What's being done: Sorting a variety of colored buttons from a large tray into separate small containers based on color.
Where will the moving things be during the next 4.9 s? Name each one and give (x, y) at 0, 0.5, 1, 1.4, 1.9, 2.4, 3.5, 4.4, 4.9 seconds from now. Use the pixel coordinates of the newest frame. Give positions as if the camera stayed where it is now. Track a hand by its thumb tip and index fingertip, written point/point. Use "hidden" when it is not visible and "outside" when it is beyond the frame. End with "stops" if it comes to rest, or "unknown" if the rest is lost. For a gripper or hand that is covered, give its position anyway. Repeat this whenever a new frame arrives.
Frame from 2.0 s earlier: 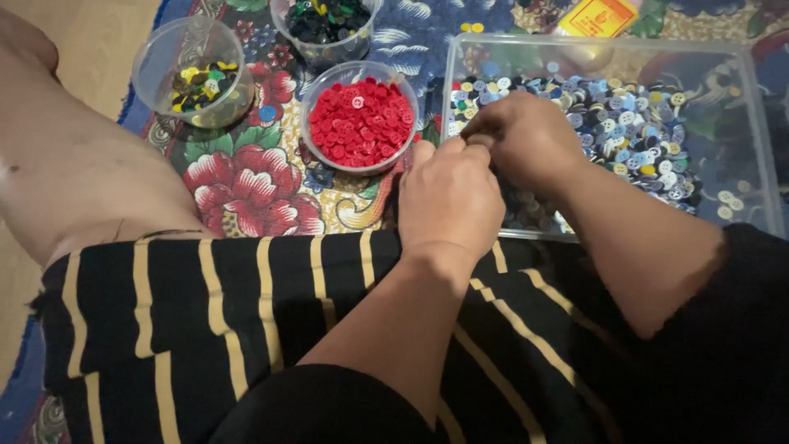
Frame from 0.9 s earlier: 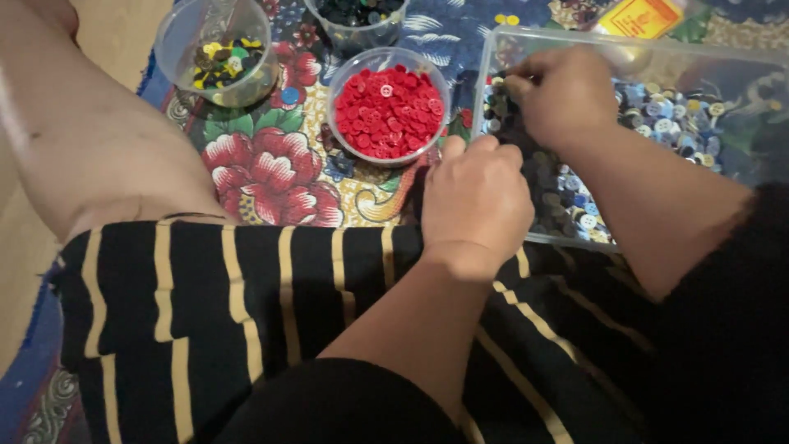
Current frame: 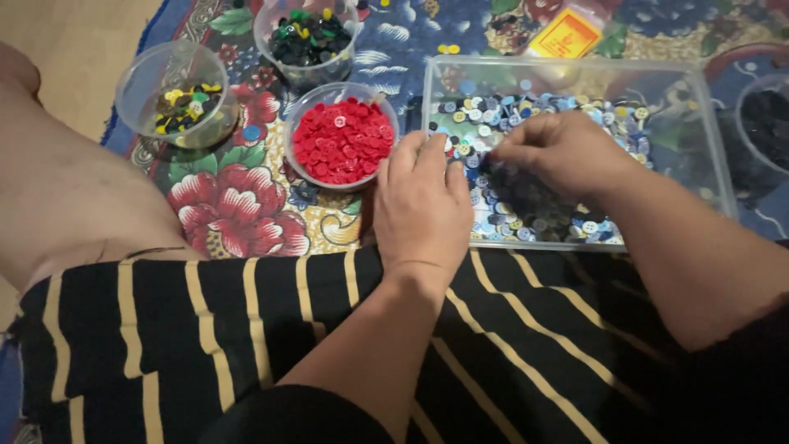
left hand: (456, 169)/(443, 138) (434, 149)/(429, 157) (429, 153)/(428, 156) (410, 163)/(406, 143) (410, 163)/(398, 138) (387, 165)/(393, 171) (412, 153)/(417, 144) (369, 128)/(377, 117) (516, 214)/(517, 220)
right hand: (494, 155)/(500, 161) (478, 141)/(467, 144) (459, 148)/(462, 145) (462, 156)/(459, 152) (486, 137)/(489, 145) (408, 84)/(416, 88) (443, 173)/(446, 168) (608, 184)/(597, 161) (529, 171)/(527, 153)

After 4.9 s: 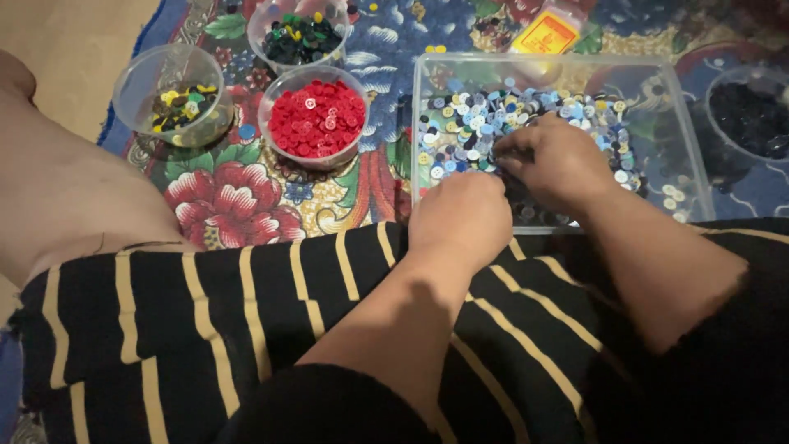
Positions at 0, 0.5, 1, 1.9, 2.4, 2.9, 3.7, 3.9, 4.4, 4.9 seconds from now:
left hand: (493, 202)/(495, 210) (483, 174)/(485, 168) (490, 167)/(500, 168) (445, 135)/(450, 143) (334, 135)/(333, 138) (516, 199)/(510, 207) (504, 208)/(499, 216) (505, 206)/(499, 217) (507, 179)/(501, 180) (423, 126)/(431, 127)
right hand: (505, 165)/(503, 148) (516, 159)/(527, 152) (504, 177)/(518, 167) (587, 209)/(576, 189) (612, 173)/(606, 154) (577, 150)/(577, 138) (564, 189)/(569, 178) (561, 191)/(567, 180) (531, 170)/(539, 177) (517, 227)/(502, 231)

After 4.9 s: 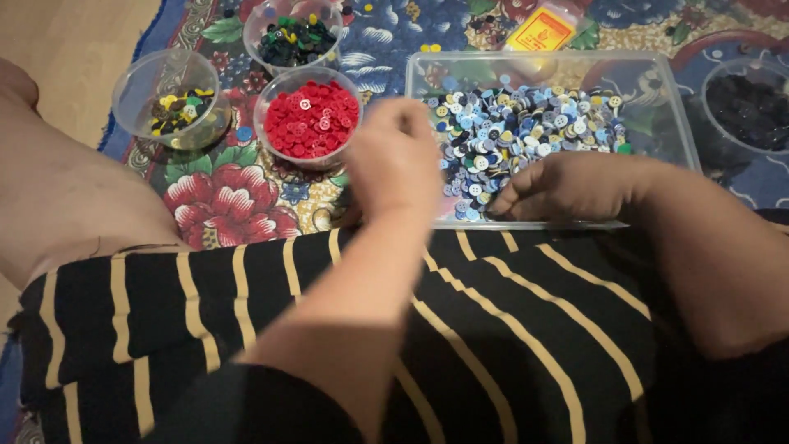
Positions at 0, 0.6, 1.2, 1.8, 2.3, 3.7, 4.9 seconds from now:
left hand: (414, 116)/(424, 117) (396, 126)/(397, 116) (505, 191)/(503, 192) (505, 192)/(502, 187) (499, 188)/(499, 194) (504, 183)/(509, 189) (503, 185)/(507, 191)
right hand: (516, 218)/(500, 223) (589, 133)/(587, 114) (538, 190)/(539, 184) (537, 188)/(541, 182) (541, 185)/(536, 172) (540, 210)/(532, 202) (540, 211)/(533, 201)

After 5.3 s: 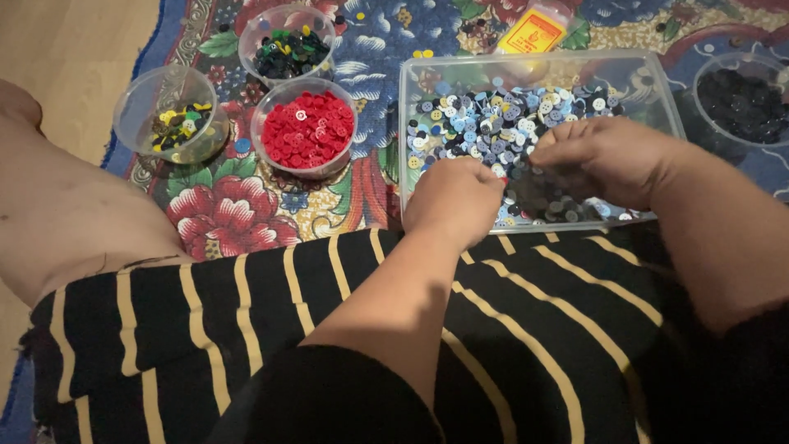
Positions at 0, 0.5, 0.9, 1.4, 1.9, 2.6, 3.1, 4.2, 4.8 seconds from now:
small red button: (504, 180) (506, 163) (501, 164) hidden hidden hidden hidden hidden hidden
small red button: hidden hidden hidden (484, 177) (484, 177) (489, 172) (483, 159) hidden hidden
left hand: (486, 186)/(497, 196) (498, 173)/(503, 183) (496, 178)/(504, 179) (423, 128)/(437, 131) (377, 123)/(386, 128) (470, 174)/(474, 187) (476, 175)/(478, 187) (329, 143)/(331, 155) (454, 163)/(467, 160)
right hand: (539, 159)/(538, 167) (515, 173)/(511, 182) (507, 155)/(506, 171) (530, 221)/(519, 208) (525, 186)/(523, 184) (503, 178)/(500, 166) (487, 161)/(486, 166) (479, 196)/(468, 191) (490, 182)/(487, 176)

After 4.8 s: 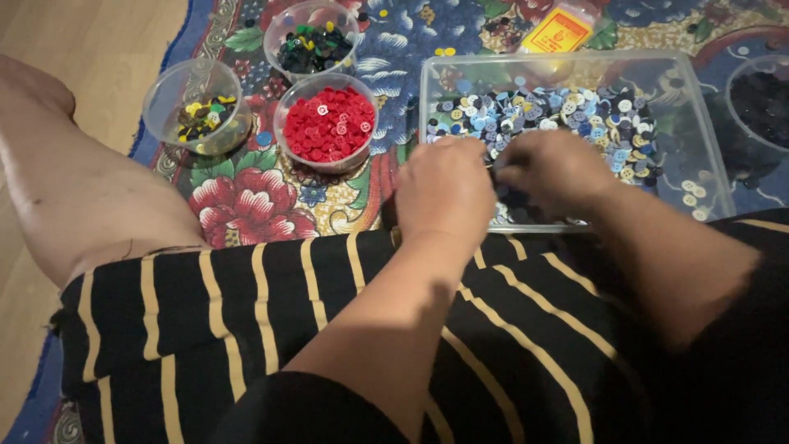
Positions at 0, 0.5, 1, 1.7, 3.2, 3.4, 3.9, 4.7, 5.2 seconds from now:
left hand: (470, 162)/(484, 160) (490, 140)/(495, 151) (335, 124)/(338, 130) (497, 176)/(500, 187) (356, 132)/(360, 125) (413, 138)/(418, 139) (436, 161)/(443, 161) (474, 152)/(461, 155) (347, 117)/(339, 122)
right hand: (507, 183)/(503, 177) (507, 133)/(501, 137) (516, 178)/(500, 141) (527, 185)/(529, 169) (487, 186)/(482, 175) (489, 181)/(491, 179) (500, 165)/(497, 160) (485, 134)/(495, 151) (552, 164)/(571, 122)

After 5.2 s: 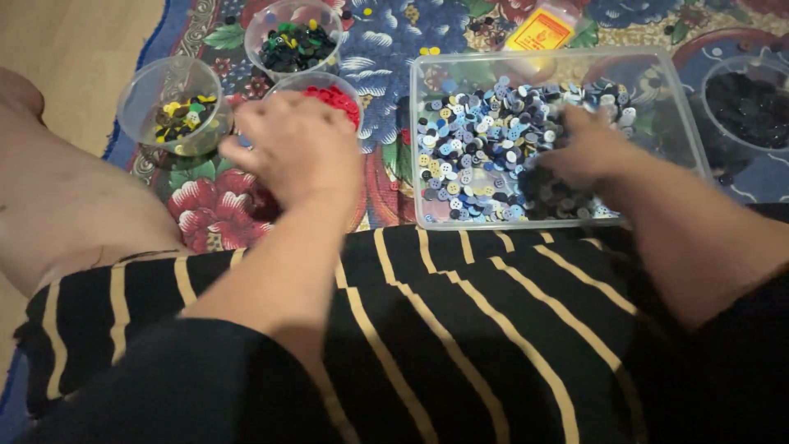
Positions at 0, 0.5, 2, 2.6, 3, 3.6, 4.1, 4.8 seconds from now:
clear rectangular tray of mixed buttons: (558, 139) (558, 139) (530, 128) stops
left hand: (334, 115)/(327, 120) (393, 132)/(387, 137) (466, 218)/(472, 197) (468, 142)/(463, 147) (409, 124)/(409, 138) (371, 146)/(361, 131) (436, 211)/(442, 187) (439, 218)/(441, 187)
right hand: (539, 162)/(557, 121) (546, 166)/(527, 156) (478, 165)/(470, 165) (478, 138)/(482, 148) (487, 146)/(466, 125) (577, 159)/(551, 137) (602, 127)/(602, 121) (565, 135)/(561, 120)

